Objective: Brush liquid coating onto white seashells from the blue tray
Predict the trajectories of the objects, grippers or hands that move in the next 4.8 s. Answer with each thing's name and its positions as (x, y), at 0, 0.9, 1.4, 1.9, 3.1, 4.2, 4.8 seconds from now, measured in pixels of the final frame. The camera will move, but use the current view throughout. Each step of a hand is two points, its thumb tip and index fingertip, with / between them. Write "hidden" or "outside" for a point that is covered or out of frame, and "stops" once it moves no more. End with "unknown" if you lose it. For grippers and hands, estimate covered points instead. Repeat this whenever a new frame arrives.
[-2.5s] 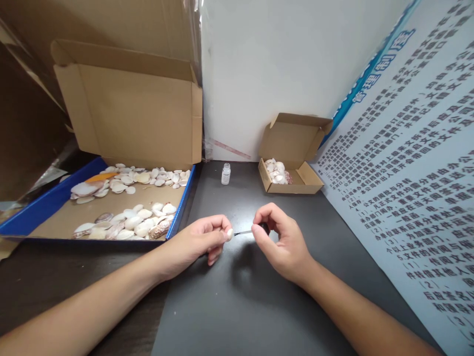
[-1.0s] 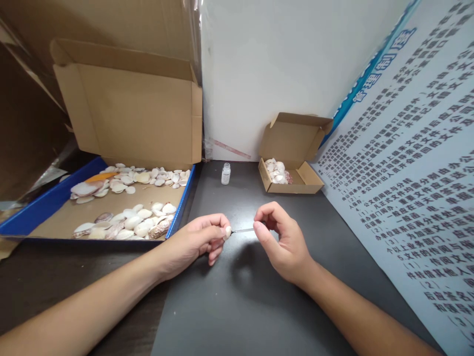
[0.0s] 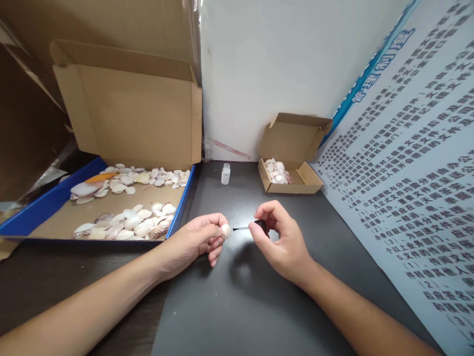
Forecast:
applicator brush with black cap: (249, 227) (249, 228) (250, 229) (250, 231) (248, 230) (251, 220) (247, 215)
right hand: (252, 226)/(258, 222) (252, 226)/(258, 222) (254, 225)/(257, 223) (255, 223)/(255, 226) (253, 226)/(256, 227) (256, 213)/(256, 221) (251, 220)/(249, 212)

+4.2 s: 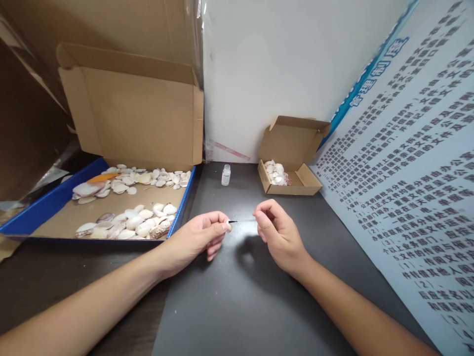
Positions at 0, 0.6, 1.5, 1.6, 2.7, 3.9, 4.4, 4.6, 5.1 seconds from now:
right hand: (256, 213)/(256, 221) (251, 220)/(249, 213) (254, 220)/(248, 214) (252, 224)/(247, 216) (253, 228)/(247, 222) stops

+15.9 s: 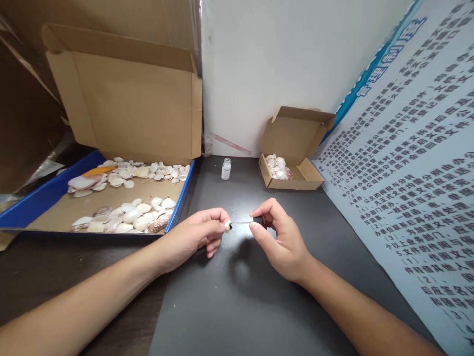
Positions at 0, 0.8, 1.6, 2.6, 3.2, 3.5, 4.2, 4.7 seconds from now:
small white seashell: (227, 225) (226, 223) (228, 222) (227, 219) (223, 211) stops
left hand: (234, 225)/(226, 229) (230, 223)/(224, 227) (232, 221)/(226, 227) (231, 219)/(226, 224) (226, 212)/(221, 215) (227, 213)/(222, 217) stops

